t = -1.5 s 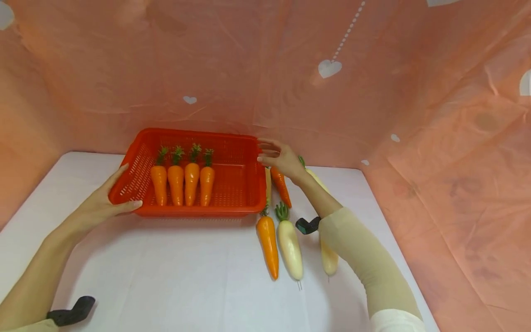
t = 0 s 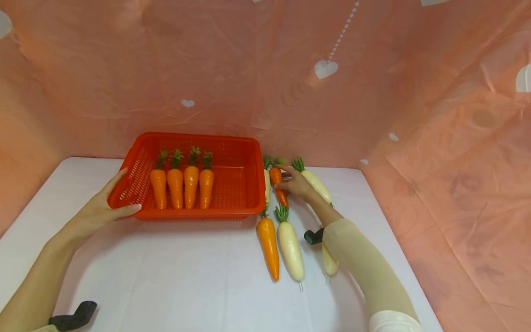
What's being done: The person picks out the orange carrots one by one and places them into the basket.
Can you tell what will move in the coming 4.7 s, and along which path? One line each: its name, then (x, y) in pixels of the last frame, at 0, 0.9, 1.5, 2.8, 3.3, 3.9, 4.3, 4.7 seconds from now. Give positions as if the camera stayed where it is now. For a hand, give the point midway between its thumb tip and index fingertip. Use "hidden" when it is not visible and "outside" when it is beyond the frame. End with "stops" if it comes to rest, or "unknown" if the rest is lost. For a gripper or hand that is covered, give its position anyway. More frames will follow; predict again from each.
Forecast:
dark orange carrot: (278, 184) (282, 171) (265, 162) (222, 176) (221, 183) stops
right hand: (272, 175) (278, 161) (262, 151) (214, 165) (212, 173) (217, 170) (225, 173) (246, 188)

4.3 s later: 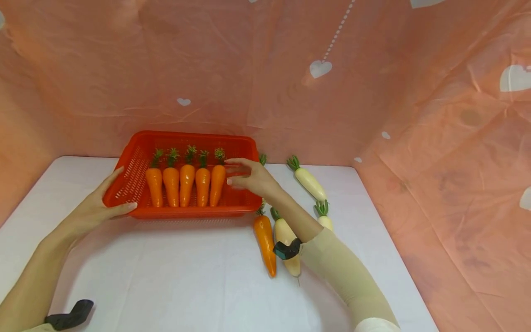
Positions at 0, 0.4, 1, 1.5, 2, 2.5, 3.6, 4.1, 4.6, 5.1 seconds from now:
light orange carrot: (265, 241) (265, 241) (265, 241) (266, 239) (263, 240) (265, 242) (272, 184) (251, 167) (230, 164) (227, 172)
white radish with green leaves: (286, 242) (286, 242) (286, 242) (291, 243) (298, 236) stops
right hand: (221, 171) (243, 186) (264, 213) (257, 228) (253, 230) (256, 232) (264, 174) (243, 157) (224, 154) (221, 163)

